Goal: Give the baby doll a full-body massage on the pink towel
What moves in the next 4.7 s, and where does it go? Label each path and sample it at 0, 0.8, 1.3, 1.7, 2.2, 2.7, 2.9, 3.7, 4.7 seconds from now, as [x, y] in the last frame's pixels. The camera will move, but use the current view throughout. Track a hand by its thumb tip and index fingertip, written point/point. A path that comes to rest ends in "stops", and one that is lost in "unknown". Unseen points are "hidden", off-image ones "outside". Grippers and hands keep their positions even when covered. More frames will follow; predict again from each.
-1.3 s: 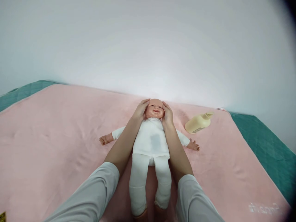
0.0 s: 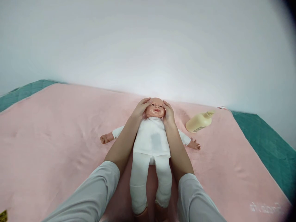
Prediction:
left hand: [154, 101]/[152, 99] [155, 100]/[152, 99] [155, 101]/[152, 99] [153, 101]/[152, 99] [151, 102]/[152, 98] [152, 97]/[153, 101] [152, 99]/[153, 99] [155, 114]/[147, 101] [155, 114]/[149, 101]

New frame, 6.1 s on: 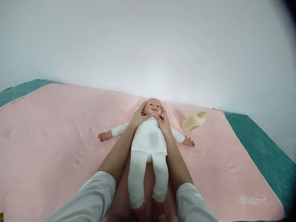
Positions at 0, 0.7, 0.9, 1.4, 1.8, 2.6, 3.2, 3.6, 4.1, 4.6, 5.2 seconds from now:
left hand: [153, 114]/[145, 102] [149, 110]/[146, 102] [148, 109]/[146, 102] [152, 115]/[145, 102] [153, 115]/[146, 102] [147, 109]/[145, 102] [153, 114]/[143, 101] [154, 115]/[144, 101] [151, 112]/[145, 101] [150, 111]/[144, 102] [153, 115]/[146, 102]
right hand: [155, 114]/[161, 105] [161, 112]/[161, 106] [161, 111]/[161, 106] [154, 115]/[160, 105] [154, 115]/[160, 105] [160, 112]/[161, 105] [154, 115]/[160, 105] [154, 115]/[160, 105] [159, 113]/[161, 105] [162, 112]/[161, 105] [155, 115]/[161, 105]

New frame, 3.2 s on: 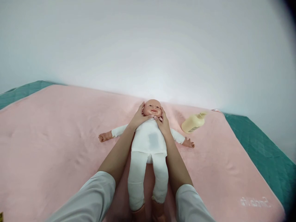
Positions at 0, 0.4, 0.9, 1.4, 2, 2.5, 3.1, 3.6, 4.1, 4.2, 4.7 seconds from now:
left hand: [153, 115]/[144, 102] [154, 116]/[144, 103] [151, 113]/[145, 103] [150, 112]/[145, 103] [154, 116]/[146, 103] [154, 116]/[146, 103] [150, 112]/[145, 103] [149, 109]/[146, 103] [153, 116]/[145, 103] [153, 116]/[146, 103] [152, 113]/[146, 103]
right hand: [154, 116]/[160, 106] [154, 116]/[160, 106] [159, 114]/[161, 106] [162, 113]/[161, 106] [155, 116]/[161, 106] [156, 115]/[161, 106] [160, 113]/[161, 106] [159, 114]/[161, 106] [154, 115]/[160, 106] [154, 116]/[160, 106] [156, 115]/[161, 106]

